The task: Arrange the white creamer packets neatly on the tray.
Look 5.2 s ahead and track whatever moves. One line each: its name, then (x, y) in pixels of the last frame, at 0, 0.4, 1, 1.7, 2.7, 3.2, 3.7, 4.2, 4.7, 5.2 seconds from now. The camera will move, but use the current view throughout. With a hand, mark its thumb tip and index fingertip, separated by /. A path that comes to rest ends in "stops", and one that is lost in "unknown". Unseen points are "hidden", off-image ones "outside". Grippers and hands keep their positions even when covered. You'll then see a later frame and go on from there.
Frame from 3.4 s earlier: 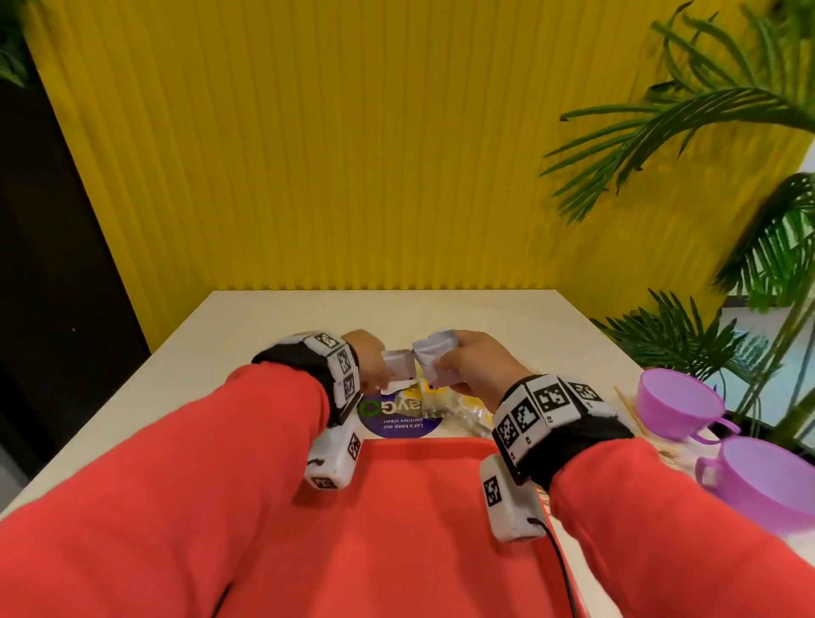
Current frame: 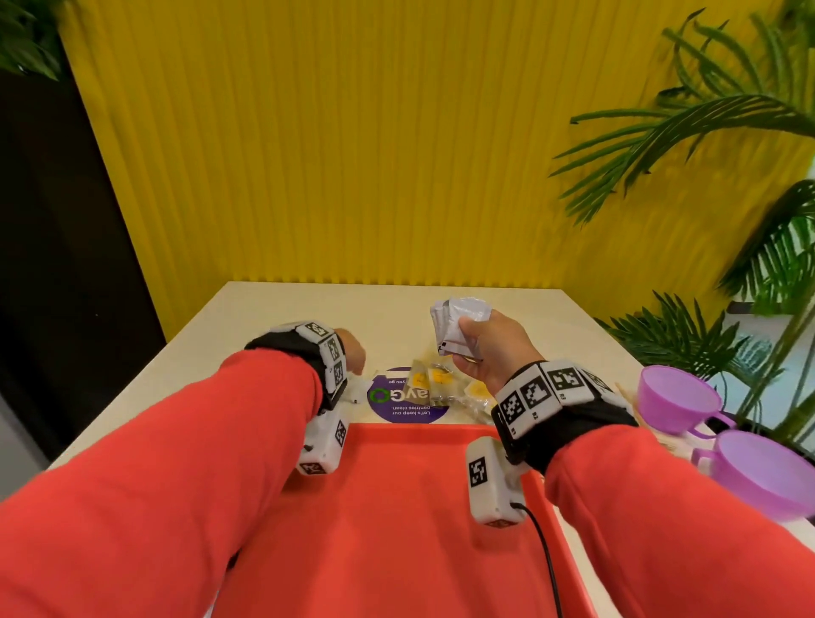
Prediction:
stack of white packets: (457, 325) (457, 336) (443, 351) (225, 544) outside outside outside outside outside outside
red plastic tray: (397, 529) (397, 529) (397, 529) (397, 529) (397, 529) (397, 529) (397, 529) (397, 529) (397, 529) (370, 521)
right hand: (460, 326)/(456, 314) (463, 334)/(461, 321) (447, 353)/(439, 339) (223, 545)/(231, 544) outside outside outside outside (168, 584)/outside outside

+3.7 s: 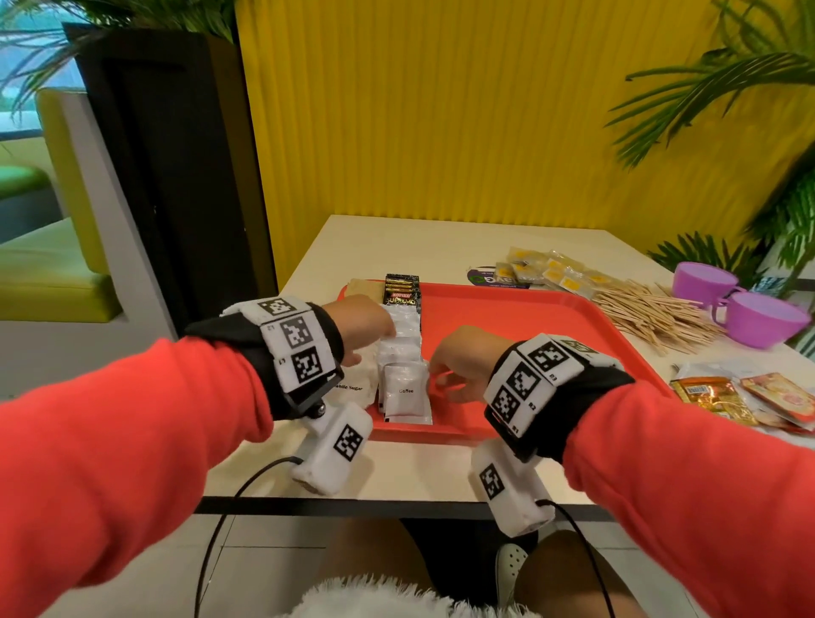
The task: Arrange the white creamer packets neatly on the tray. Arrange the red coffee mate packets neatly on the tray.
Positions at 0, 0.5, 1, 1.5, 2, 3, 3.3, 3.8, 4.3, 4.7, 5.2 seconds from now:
stack of white packets: (405, 386) (407, 387) (401, 383) (360, 365) stops
red plastic tray: (497, 354) (497, 354) (497, 354) (479, 359) (438, 351) (547, 341) stops
bunch of red Coffee-mate packets: (745, 399) (745, 399) (745, 399) (745, 399) (745, 399) (745, 399) (745, 399) (745, 399) (766, 400) (767, 397) (811, 357)
left hand: (385, 335)/(376, 310) (400, 289)/(384, 304) (408, 290)/(417, 309) (330, 338)/(332, 339) (288, 333)/(296, 340) (476, 279)/(457, 280) (577, 298)/(553, 292) (728, 376)/(691, 364) (713, 409)/(676, 384) (719, 398)/(675, 375) (703, 338)/(731, 335)
right hand: (432, 371)/(432, 368) (424, 324)/(421, 342) (422, 304)/(423, 332) (511, 419)/(516, 373) (470, 408)/(479, 363) (560, 333)/(564, 293) (650, 339)/(656, 306) (765, 408)/(752, 353) (784, 426)/(739, 374) (793, 413)/(769, 390) (766, 344)/(760, 349)

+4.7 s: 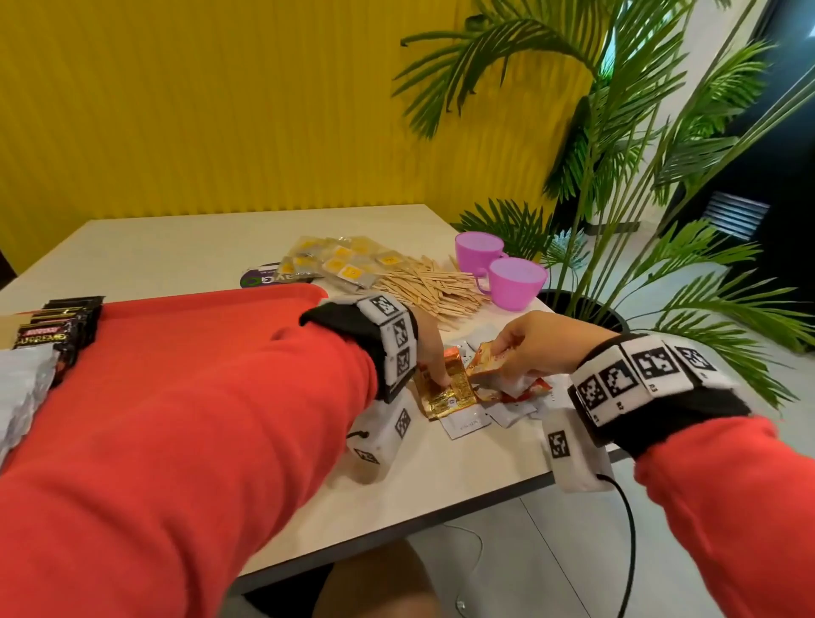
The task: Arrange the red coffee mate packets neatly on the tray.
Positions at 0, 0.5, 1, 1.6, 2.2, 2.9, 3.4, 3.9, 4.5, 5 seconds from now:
bunch of red Coffee-mate packets: (465, 380) (449, 347) (419, 321) (402, 310) (399, 305) (393, 312) (387, 314) (391, 323) (384, 311) (362, 313)
single red Coffee-mate packet: hidden hidden (485, 390) (485, 390) (485, 390) (497, 380) (475, 377) (481, 324) (438, 323) (407, 316)
left hand: (453, 379)/(424, 360) (405, 328)/(408, 326) (394, 359)/(433, 340) (426, 311)/(422, 317) (412, 302)/(384, 273) (400, 324)/(406, 305) (424, 318)/(416, 320) (422, 309)/(422, 324) (408, 318)/(415, 321) (387, 317)/(409, 320)
right hand: (503, 384)/(491, 363) (457, 326)/(449, 333) (441, 326)/(448, 327) (424, 333)/(422, 290) (511, 421)/(479, 356) (506, 372)/(468, 345) (493, 383)/(484, 377) (510, 311)/(507, 319) (475, 337)/(453, 326) (461, 300)/(449, 299)

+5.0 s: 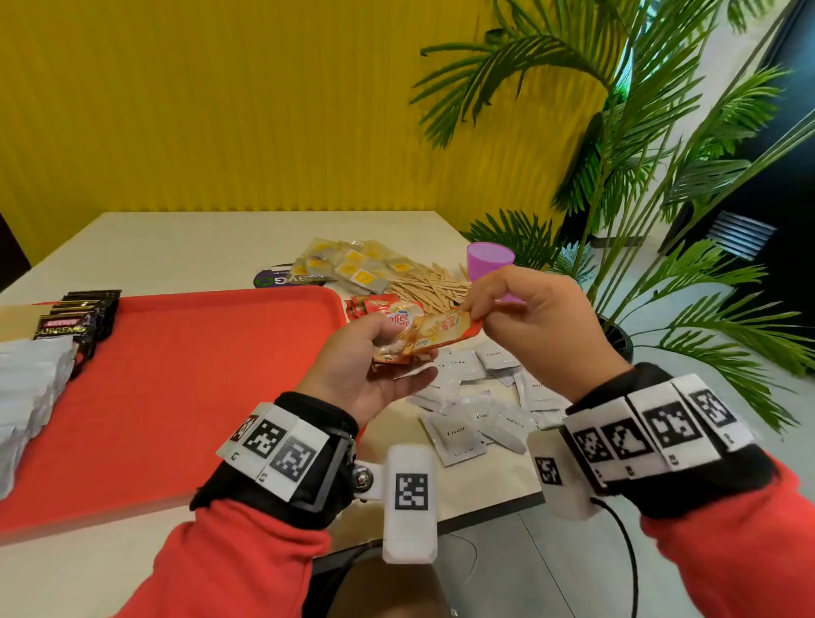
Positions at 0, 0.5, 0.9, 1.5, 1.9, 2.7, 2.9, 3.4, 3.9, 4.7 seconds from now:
bunch of red Coffee-mate packets: (388, 325) (380, 319) (303, 299) (224, 257) (182, 265) (205, 291) (207, 291) stops
left hand: (405, 327)/(427, 331) (399, 327)/(412, 325) (320, 307)/(338, 299) (245, 273)/(245, 245) (207, 266)/(214, 246) (188, 254)/(213, 256) (191, 270)/(205, 260) (190, 278)/(206, 262) (192, 265)/(220, 261) (203, 273)/(223, 260)
right hand: (480, 314)/(472, 314) (410, 279)/(387, 275) (317, 312)/(312, 287) (258, 266)/(247, 268) (209, 273)/(193, 276) (223, 284)/(213, 277) (231, 285)/(220, 285) (245, 282)/(234, 276) (233, 287)/(235, 267) (234, 276)/(228, 282)

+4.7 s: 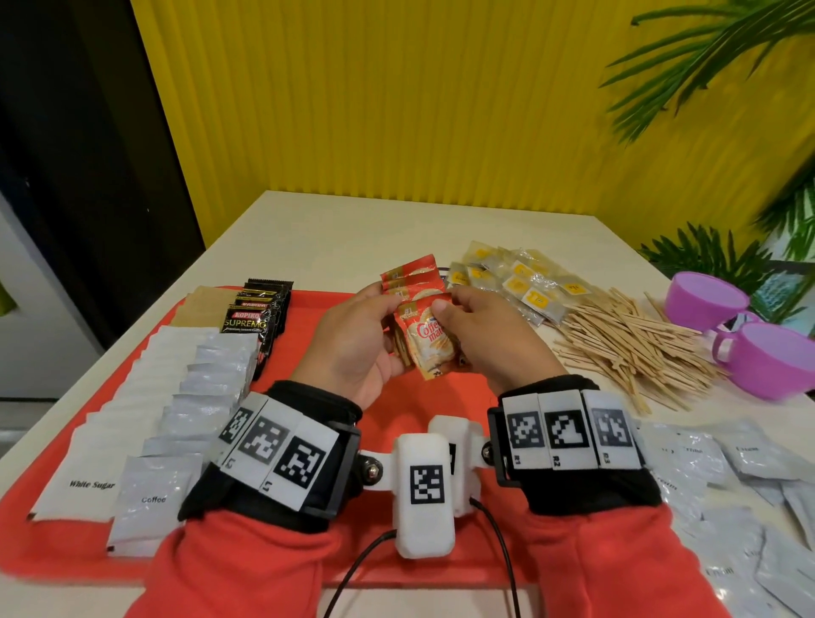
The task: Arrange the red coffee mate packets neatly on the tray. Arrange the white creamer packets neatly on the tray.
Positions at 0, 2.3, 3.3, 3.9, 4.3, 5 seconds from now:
bunch of red Coffee-mate packets: (419, 317) (310, 318) stops
bunch of white creamer packets: hidden hidden hidden hidden (618, 442) (614, 419)
left hand: (402, 291)/(429, 279) (297, 309)/(313, 281) (309, 312)/(315, 283) (337, 271)/(333, 264) (518, 350)/(505, 332) unknown
right hand: (428, 296)/(416, 299) (318, 308)/(323, 300) (315, 337)/(337, 333) (402, 332)/(410, 312) (664, 430)/(659, 377) (654, 502)/(651, 443)

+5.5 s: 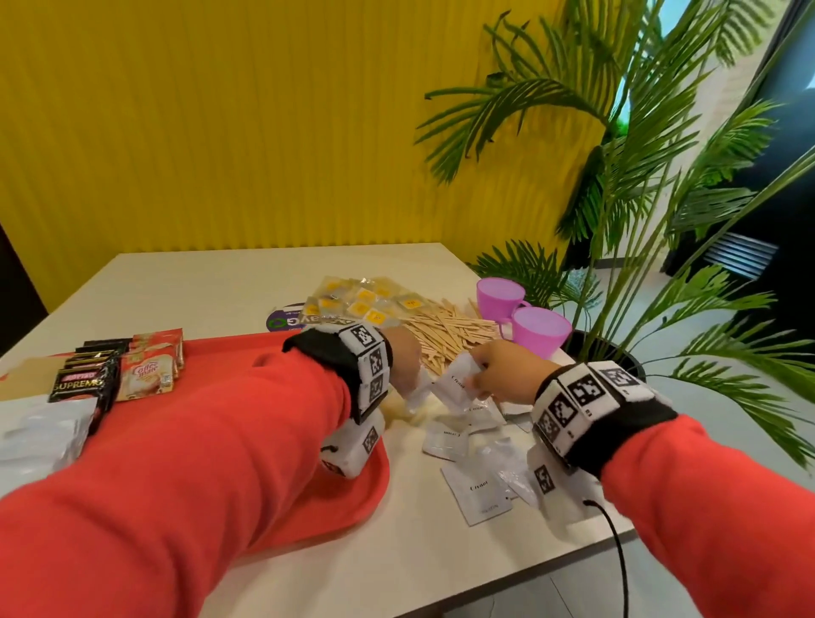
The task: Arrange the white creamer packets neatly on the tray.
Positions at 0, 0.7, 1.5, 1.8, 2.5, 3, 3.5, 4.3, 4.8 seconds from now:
bunch of white creamer packets: (419, 387) (431, 345) (369, 364) (420, 355) (399, 377) (411, 406) (450, 408) (438, 417) (442, 423)
white creamer packet: (457, 382) (439, 345) hidden hidden hidden hidden hidden hidden hidden
white creamer packet: (446, 441) (446, 441) (425, 402) hidden hidden hidden hidden hidden hidden
white creamer packet: (476, 491) (476, 491) (476, 491) (476, 491) (493, 487) (506, 485) (473, 446) hidden hidden
left hand: (410, 381)/(406, 373) (441, 393)/(455, 377) (405, 352)/(389, 351) (450, 365)/(442, 352) (454, 384)/(434, 365) (464, 400)/(444, 387) (482, 425)/(482, 393) (496, 434)/(476, 406) (487, 421)/(479, 400)
right hand: (469, 382)/(480, 381) (426, 361)/(438, 340) (439, 392)/(431, 388) (437, 381)/(444, 379) (455, 595)/(434, 516) (512, 473)/(513, 484) (498, 420)/(488, 427) (564, 469)/(550, 469) (486, 507)/(477, 451)

